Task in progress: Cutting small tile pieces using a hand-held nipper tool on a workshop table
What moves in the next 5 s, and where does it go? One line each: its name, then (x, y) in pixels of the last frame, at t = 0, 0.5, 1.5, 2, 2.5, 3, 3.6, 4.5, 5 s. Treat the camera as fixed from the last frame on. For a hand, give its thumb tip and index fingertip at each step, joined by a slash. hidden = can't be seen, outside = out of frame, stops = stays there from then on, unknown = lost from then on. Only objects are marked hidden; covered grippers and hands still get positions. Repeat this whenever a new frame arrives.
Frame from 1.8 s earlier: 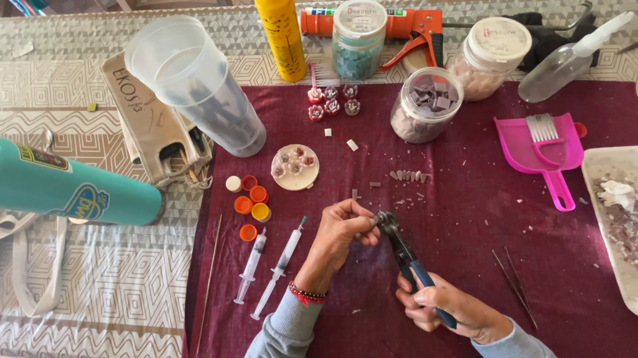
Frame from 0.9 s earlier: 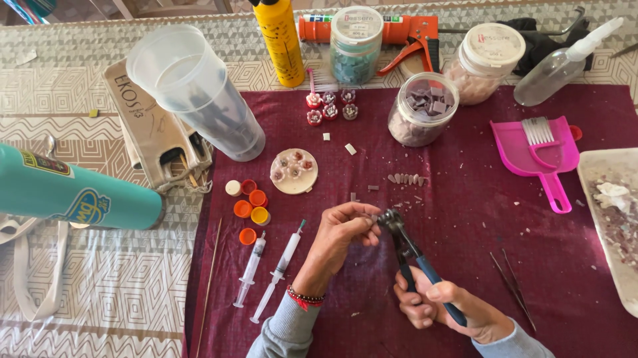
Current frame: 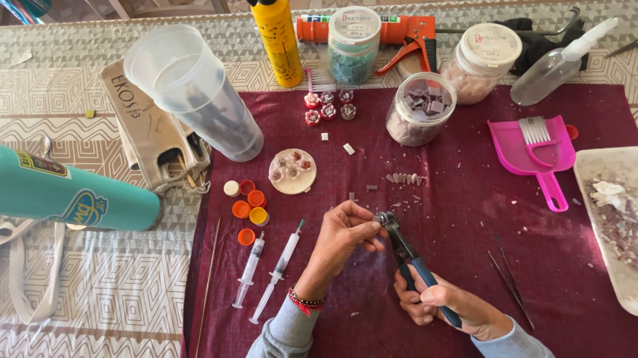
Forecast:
blue-handled tile nipper: (409, 259) (407, 259) (407, 257) (406, 257) (406, 258) (405, 259) (409, 258) (406, 257) (419, 248)
left hand: (379, 224)/(367, 220) (377, 225)/(367, 219) (377, 225)/(367, 220) (377, 226)/(367, 220) (377, 226)/(368, 220) (376, 226)/(369, 221) (380, 224)/(370, 219) (376, 222)/(368, 218) (371, 221)/(376, 208)
right hand: (420, 299)/(407, 292) (415, 300)/(409, 292) (416, 297)/(408, 289) (415, 300)/(407, 290) (413, 299)/(407, 293) (408, 299)/(405, 291) (417, 299)/(404, 291) (406, 294)/(409, 289) (424, 282)/(411, 278)

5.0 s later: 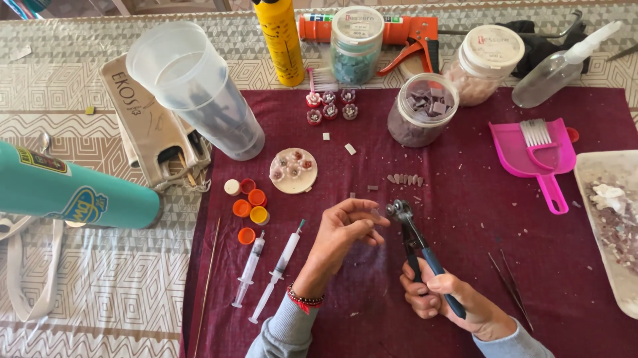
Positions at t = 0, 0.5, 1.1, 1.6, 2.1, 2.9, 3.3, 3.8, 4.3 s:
blue-handled tile nipper: (420, 250) (418, 251) (410, 259) (408, 263) (408, 263) (404, 263) (417, 251) (436, 237) (458, 229)
left hand: (372, 222)/(377, 209) (371, 218)/(372, 214) (370, 224)/(372, 219) (371, 225)/(369, 225) (370, 226)/(369, 225) (369, 226)/(367, 224) (363, 223)/(370, 221) (355, 216)/(361, 210) (371, 228)/(384, 222)
right hand: (425, 283)/(412, 279) (426, 288)/(411, 282) (422, 303)/(408, 293) (423, 307)/(409, 295) (425, 307)/(410, 296) (410, 300)/(416, 295) (431, 291)/(415, 284) (436, 278)/(424, 268) (443, 267)/(436, 256)

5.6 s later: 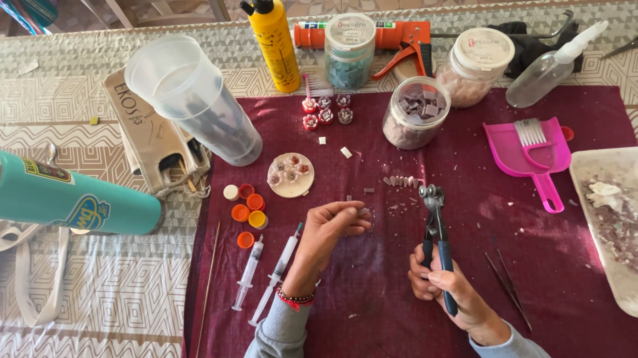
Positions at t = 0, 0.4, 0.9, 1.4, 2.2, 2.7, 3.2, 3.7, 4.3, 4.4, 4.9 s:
blue-handled tile nipper: (437, 235) (470, 228) (471, 230) (472, 230) (449, 241) (418, 254) (405, 262) stops
small mauve tile piece: (362, 210) (415, 182) (419, 183) stops
small mauve tile piece: hidden hidden hidden hidden (346, 224) (363, 219) (364, 229) stops
left hand: (355, 208)/(365, 205) (399, 188)/(410, 185) (417, 180)/(424, 184) (388, 177)/(394, 175) (348, 231)/(340, 226) (359, 216)/(357, 216) (362, 233)/(358, 226) (364, 233)/(365, 228) (363, 234)/(364, 228) (364, 234)/(365, 228) (355, 231)/(368, 225)
right hand: (426, 276)/(419, 263) (448, 263)/(442, 249) (448, 266)/(442, 250) (450, 265)/(445, 251) (432, 290)/(424, 270) (423, 303)/(405, 284) (419, 303)/(403, 294) (414, 309)/(400, 299) (409, 307)/(403, 297) (409, 306)/(405, 298) (418, 308)/(402, 297)

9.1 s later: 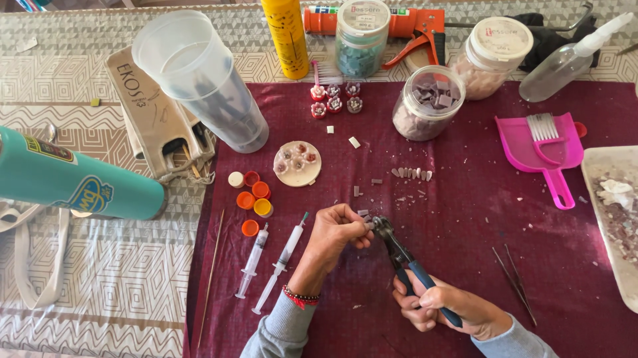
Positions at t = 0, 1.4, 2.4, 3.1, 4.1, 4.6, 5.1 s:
left hand: (368, 227)/(360, 227) (364, 228)/(360, 227) (366, 225)/(358, 226) (366, 219)/(367, 214) (376, 224)/(369, 221) stops

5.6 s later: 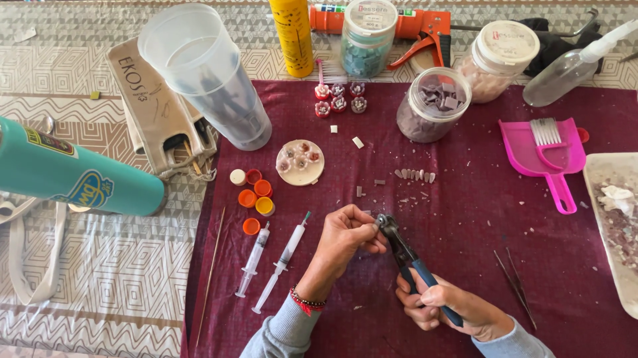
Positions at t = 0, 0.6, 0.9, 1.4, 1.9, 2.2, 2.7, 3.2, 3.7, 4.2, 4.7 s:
blue-handled tile nipper: (410, 260) (409, 260) (409, 259) (421, 247) (419, 251) (416, 253) (411, 261) (407, 262) stops
small mauve tile piece: (378, 224) (376, 225) (375, 223) (372, 215) (373, 214) (371, 213) (375, 220) stops
left hand: (377, 228)/(371, 225) (374, 229)/(369, 225) (374, 226)/(371, 220) (368, 214)/(384, 209) (372, 217)/(370, 214) (369, 213)/(369, 210) (375, 221)/(368, 219) (373, 223)/(365, 220) stops
right hand: (421, 300)/(408, 293) (421, 303)/(408, 295) (419, 302)/(409, 291) (431, 285)/(413, 282) (429, 291)/(412, 282) (426, 294)/(410, 284) (422, 308)/(408, 294) (416, 304)/(409, 296) (409, 303)/(414, 295) stops

